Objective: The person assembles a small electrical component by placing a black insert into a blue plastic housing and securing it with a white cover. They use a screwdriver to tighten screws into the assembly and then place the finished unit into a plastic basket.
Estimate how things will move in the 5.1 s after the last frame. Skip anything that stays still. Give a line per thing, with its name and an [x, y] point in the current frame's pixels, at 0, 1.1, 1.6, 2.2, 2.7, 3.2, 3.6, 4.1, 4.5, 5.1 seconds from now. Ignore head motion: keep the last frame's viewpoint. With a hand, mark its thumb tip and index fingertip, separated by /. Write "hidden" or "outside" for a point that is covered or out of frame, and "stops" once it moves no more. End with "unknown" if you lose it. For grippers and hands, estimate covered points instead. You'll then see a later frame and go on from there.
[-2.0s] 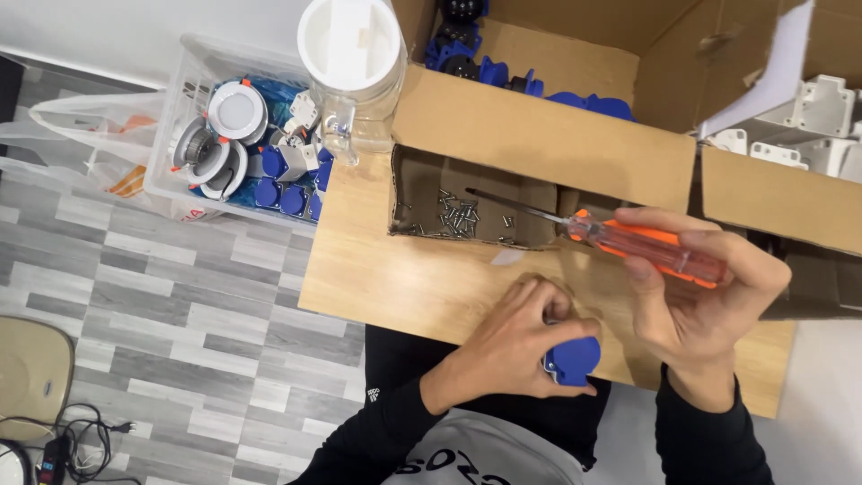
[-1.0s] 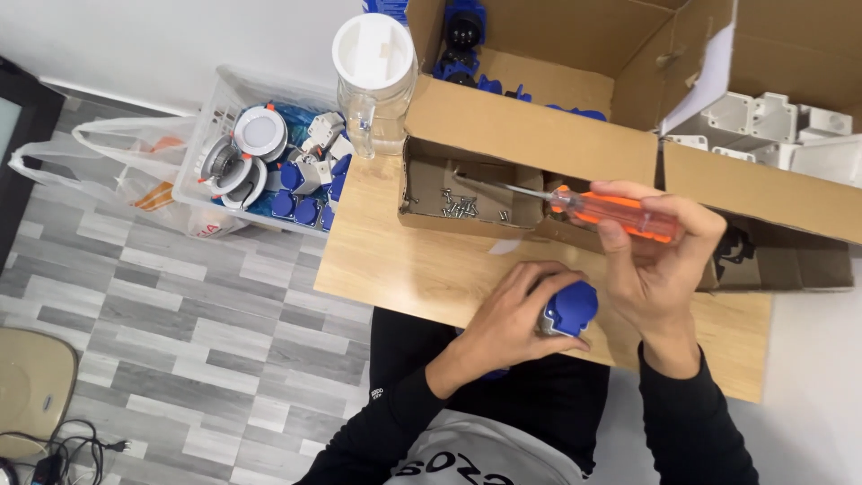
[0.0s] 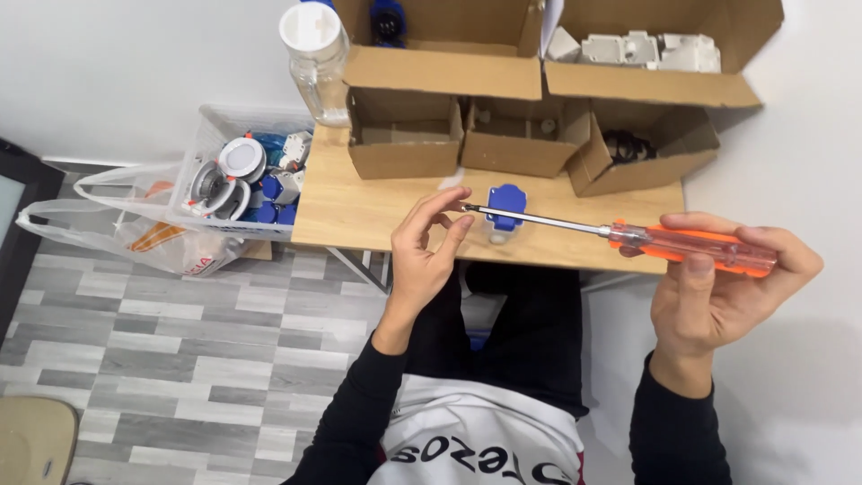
orange-handled screwdriver: [630, 237] [658, 244] [671, 197] [624, 154] [596, 142] [597, 142] [591, 138] [593, 140] [598, 133] [595, 146]
blue and white socket assembly: [505, 212] [505, 212] [504, 216] [500, 230] stops
small metal screw: [463, 206] [503, 234] [544, 241] [542, 208] [541, 202] [535, 208] [537, 197] [534, 206] [541, 195] [535, 204]
left hand: [469, 217]/[464, 191] [484, 232]/[499, 226] [511, 234]/[527, 204] [511, 245]/[522, 206] [512, 247]/[522, 206] [513, 247]/[521, 206] [510, 246]/[520, 205] [509, 246]/[522, 205] [511, 247]/[523, 205] [502, 247]/[524, 206]
right hand: [703, 248]/[748, 238] [715, 243]/[773, 218] [711, 184]/[780, 136] [644, 136]/[693, 83] [592, 148]/[630, 68] [542, 139]/[626, 71] [595, 158]/[615, 55] [557, 140]/[620, 70] [588, 152]/[618, 61] [553, 154]/[613, 80]

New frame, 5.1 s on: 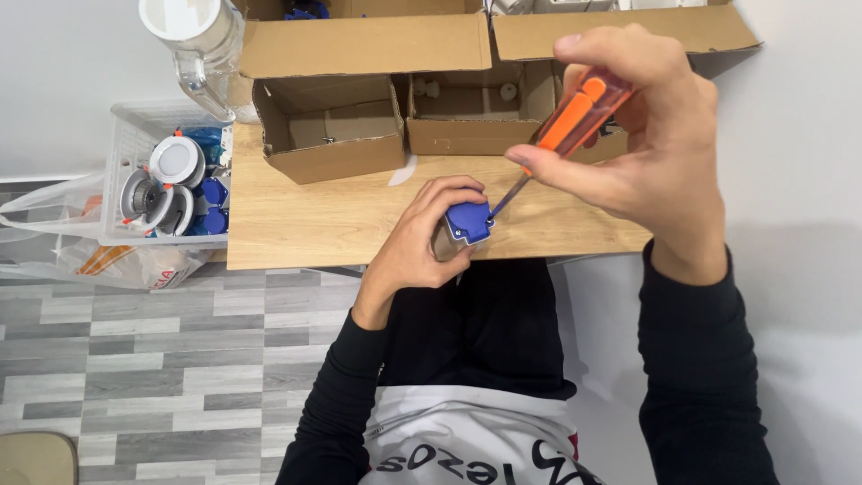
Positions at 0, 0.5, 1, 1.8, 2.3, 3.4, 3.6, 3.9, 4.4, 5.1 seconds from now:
orange-handled screwdriver: [556, 140] [554, 138] [546, 139] [553, 146] [554, 144] [553, 144] [555, 146] [554, 141] [549, 153] [543, 154]
right hand: [505, 151]/[572, 50] [555, 158]/[571, 36] [517, 161]/[561, 42] [556, 170]/[568, 45] [494, 159]/[562, 61] [501, 158]/[561, 51] [481, 158]/[568, 61] [544, 161]/[558, 46] [516, 160]/[551, 69] [536, 174]/[547, 74]

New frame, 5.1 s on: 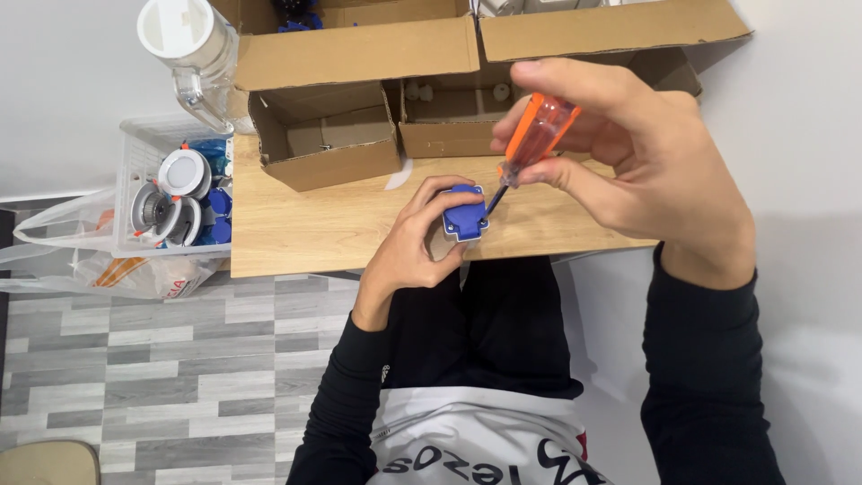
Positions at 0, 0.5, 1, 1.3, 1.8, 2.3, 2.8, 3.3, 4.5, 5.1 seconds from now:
orange-handled screwdriver: [525, 152] [513, 163] [633, 170] [605, 181] [542, 189] [540, 190] [524, 193] stops
blue and white socket assembly: [461, 220] [462, 220] [463, 219] [464, 218] [463, 221] [478, 217] [481, 216] [485, 216] [485, 224] [484, 227]
left hand: [460, 244]/[482, 200] [461, 245]/[482, 198] [462, 245]/[482, 201] [490, 255]/[467, 181] [489, 252]/[471, 188] [486, 250]/[466, 189] [486, 251]/[469, 188] [489, 257]/[468, 177] [483, 250]/[475, 193] [482, 251]/[474, 191]
right hand: [522, 173]/[524, 74] [472, 175]/[527, 88] [672, 158]/[749, 129] [644, 181]/[692, 168] [564, 200]/[583, 174] [558, 203]/[571, 184] [515, 214]/[523, 181] [497, 245]/[504, 185] [499, 245]/[499, 188] [496, 256]/[504, 179]

